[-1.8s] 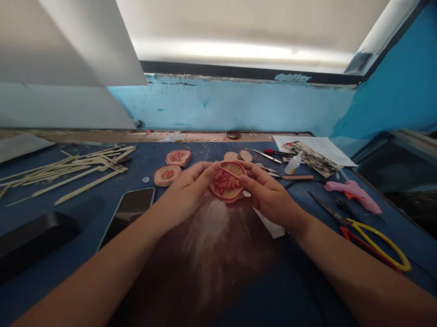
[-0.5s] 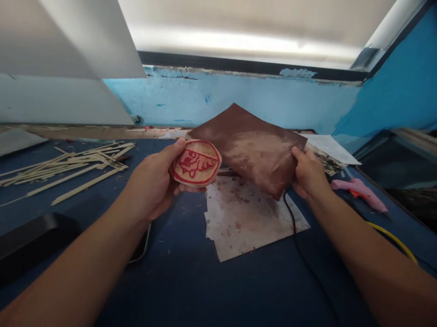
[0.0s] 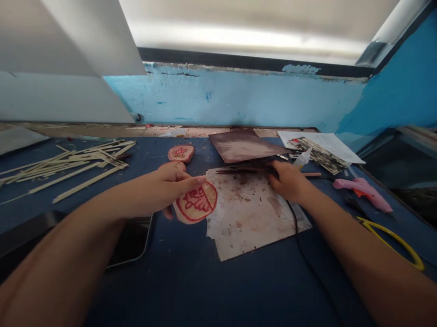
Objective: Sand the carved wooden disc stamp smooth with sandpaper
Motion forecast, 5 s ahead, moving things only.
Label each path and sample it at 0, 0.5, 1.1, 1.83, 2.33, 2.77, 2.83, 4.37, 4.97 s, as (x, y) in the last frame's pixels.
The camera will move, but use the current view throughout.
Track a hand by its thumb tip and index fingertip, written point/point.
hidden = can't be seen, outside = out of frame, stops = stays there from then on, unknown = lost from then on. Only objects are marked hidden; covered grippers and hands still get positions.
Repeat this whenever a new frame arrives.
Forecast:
large wooden disc stamp with red carving: (195, 200) (194, 190) (186, 189) stops
stained white paper sheet: (251, 212) (251, 212) (251, 212) (251, 212) (256, 211) (247, 199) (246, 199) (343, 136) (245, 162)
small red-handled snips: hidden (257, 171) (257, 171) (257, 174) (256, 182) (259, 174) (262, 169) hidden hidden
left hand: (214, 186)/(190, 200) (205, 176)/(194, 183) (243, 218)/(233, 210) (252, 261)/(247, 210) (272, 268)/(261, 217) (262, 242)/(265, 234) (261, 240)/(266, 233) outside/(287, 222) (227, 165)/(232, 160)
right hand: (270, 175)/(266, 170) (271, 173)/(270, 172) (273, 178)/(270, 174) (268, 181)/(271, 182) (267, 181)/(258, 184) (262, 174)/(262, 173) (268, 165)/(268, 166) (395, 136)/(382, 129) (260, 194)/(253, 182)

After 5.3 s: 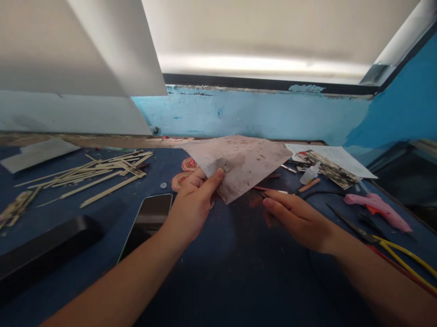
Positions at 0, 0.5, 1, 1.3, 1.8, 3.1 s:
stained white paper sheet: (236, 164) (235, 174) (231, 173) (231, 171) (234, 170) (221, 179)
small red-handled snips: (268, 202) (270, 207) (274, 204) (272, 202) (269, 201) (257, 193)
left hand: (228, 169)/(231, 163) (222, 170)/(220, 171) (216, 174)/(211, 178) (213, 165)/(214, 168) (229, 181)/(233, 190) (241, 190)/(244, 206)
right hand: (265, 200)/(264, 221) (259, 198)/(248, 205) (262, 187)/(261, 197) (261, 181)/(259, 193) (260, 179)/(257, 189) (256, 187)/(260, 206)

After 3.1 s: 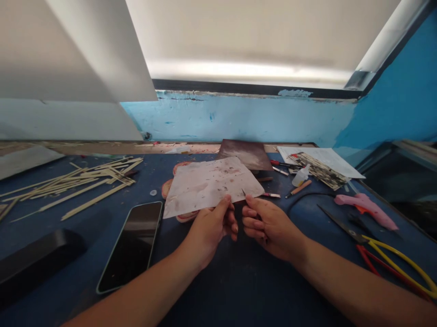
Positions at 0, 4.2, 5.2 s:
small red-handled snips: (247, 199) (253, 207) (254, 207)
left hand: (232, 196)/(235, 212) (208, 201)/(213, 183) unknown
right hand: (245, 193)/(250, 212) (253, 205)/(267, 227) (256, 209)/(266, 225)

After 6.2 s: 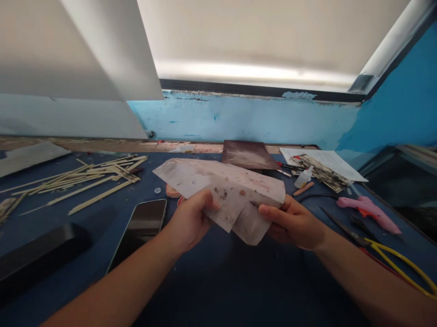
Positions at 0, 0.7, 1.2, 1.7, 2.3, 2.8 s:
stained white paper sheet: (223, 193) (212, 188) (204, 185) (201, 190) (207, 203) (206, 208)
small red-handled snips: (259, 208) (258, 208) (260, 208) (252, 216) (263, 211) (262, 203)
right hand: (260, 209)/(266, 219) (259, 210)/(253, 209) (255, 203)/(258, 218) (251, 210)/(244, 226) (261, 193)/(256, 216) (261, 192)/(263, 220)

